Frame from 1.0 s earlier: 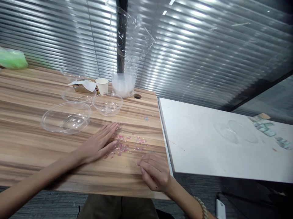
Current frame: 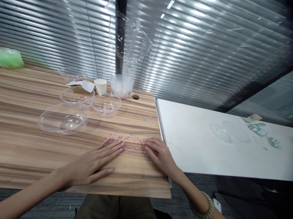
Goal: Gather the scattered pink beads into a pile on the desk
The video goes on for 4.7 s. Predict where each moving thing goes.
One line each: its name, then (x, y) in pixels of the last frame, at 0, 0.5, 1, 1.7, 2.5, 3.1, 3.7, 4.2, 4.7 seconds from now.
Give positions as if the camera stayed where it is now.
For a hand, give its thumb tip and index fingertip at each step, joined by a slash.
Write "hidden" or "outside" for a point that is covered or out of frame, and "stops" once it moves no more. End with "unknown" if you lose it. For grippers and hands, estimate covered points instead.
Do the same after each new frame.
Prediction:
left hand: (112, 171)/(125, 150) (113, 171)/(125, 150) (112, 172)/(125, 150) (128, 176)/(141, 156) (128, 173)/(139, 155) (117, 165)/(128, 148) unknown
right hand: (148, 147)/(143, 146) (138, 145)/(133, 142) (144, 156)/(136, 151) (154, 175)/(145, 165) (151, 170)/(144, 158) (136, 171)/(132, 157) (140, 152)/(135, 142) (139, 155)/(135, 147) (142, 163)/(138, 163)

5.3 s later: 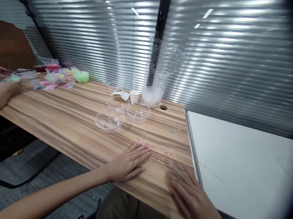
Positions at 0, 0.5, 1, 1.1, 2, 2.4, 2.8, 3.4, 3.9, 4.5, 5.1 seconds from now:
pink beads: (153, 151) (153, 150) (152, 150) (151, 149) (152, 149) (152, 149) (152, 149) (151, 148) (152, 149) (152, 149) (144, 150)
left hand: (144, 171)/(153, 154) (144, 172)/(152, 154) (143, 170)/(152, 155) (142, 168)/(153, 155) (144, 167)/(154, 155) (144, 168)/(154, 155) (143, 168)/(154, 154) (143, 168)/(153, 154) (144, 168)/(154, 154) (144, 167)/(153, 151) (134, 163)/(139, 144)
right hand: (174, 188)/(166, 182) (179, 191)/(170, 181) (182, 180)/(176, 169) (183, 175)/(177, 164) (183, 169)/(176, 160) (179, 165)/(172, 157) (182, 166)/(175, 157) (183, 169)/(176, 162) (185, 172)/(177, 166) (184, 173)/(174, 162) (172, 172)/(168, 156)

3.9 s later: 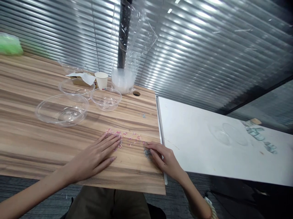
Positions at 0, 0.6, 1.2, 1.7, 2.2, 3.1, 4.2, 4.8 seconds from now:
pink beads: (124, 137) (123, 138) (115, 140) (115, 140) (114, 140) (113, 136) (113, 139) (113, 139)
left hand: (114, 159)/(124, 143) (114, 158)/(123, 140) (102, 157)/(107, 136) (102, 162)/(108, 141) (101, 160)/(104, 138) (130, 162)/(138, 147) (138, 120)/(144, 110) (138, 120)/(146, 112)
right hand: (153, 152)/(146, 148) (152, 153)/(144, 146) (143, 154)/(139, 141) (127, 152)/(127, 135) (122, 146)/(127, 130) (150, 124)/(146, 118) (147, 118)/(144, 112) (147, 118)/(144, 112)

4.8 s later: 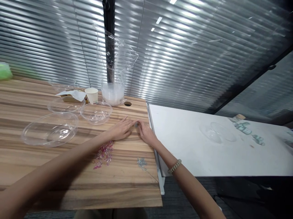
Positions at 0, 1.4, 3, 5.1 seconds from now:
large clear plastic bowl: (51, 129) hidden outside hidden
right hand: (140, 127)/(136, 121) (146, 163)/(134, 160) (141, 170)/(130, 163) unknown

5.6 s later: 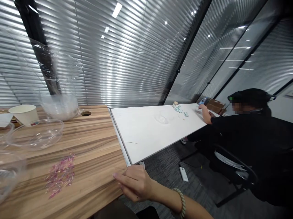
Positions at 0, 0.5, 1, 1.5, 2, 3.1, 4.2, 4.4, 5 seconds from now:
pink beads: (61, 174) (61, 174) (69, 170) (77, 165) (74, 169) stops
right hand: (122, 186)/(112, 175) (108, 187)/(101, 181) (95, 174)/(90, 167) (80, 148)/(75, 139) (82, 149)/(77, 144) (86, 140)/(81, 137) (85, 150)/(87, 151) (85, 151)/(86, 152) (88, 153)/(88, 152)

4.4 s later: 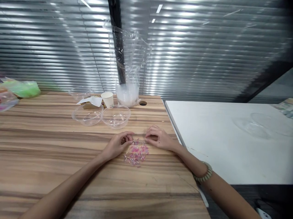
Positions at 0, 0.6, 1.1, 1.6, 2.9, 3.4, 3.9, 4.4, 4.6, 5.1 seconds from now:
left hand: (133, 141)/(135, 135) (132, 145)/(135, 138) (130, 140)/(133, 135) (131, 135)/(135, 132) (133, 143)/(135, 144) (133, 145)/(135, 145) (130, 136)/(130, 137) (129, 136)/(132, 133) (129, 136)/(132, 132) (130, 138)/(134, 128)
right hand: (146, 140)/(146, 140) (147, 142)/(147, 141) (148, 137)/(148, 139) (140, 135)/(138, 136) (148, 142)/(142, 145) (147, 145)/(143, 149) (146, 145)/(140, 148) (144, 146)/(138, 147) (144, 140)/(140, 141) (144, 136)/(137, 133)

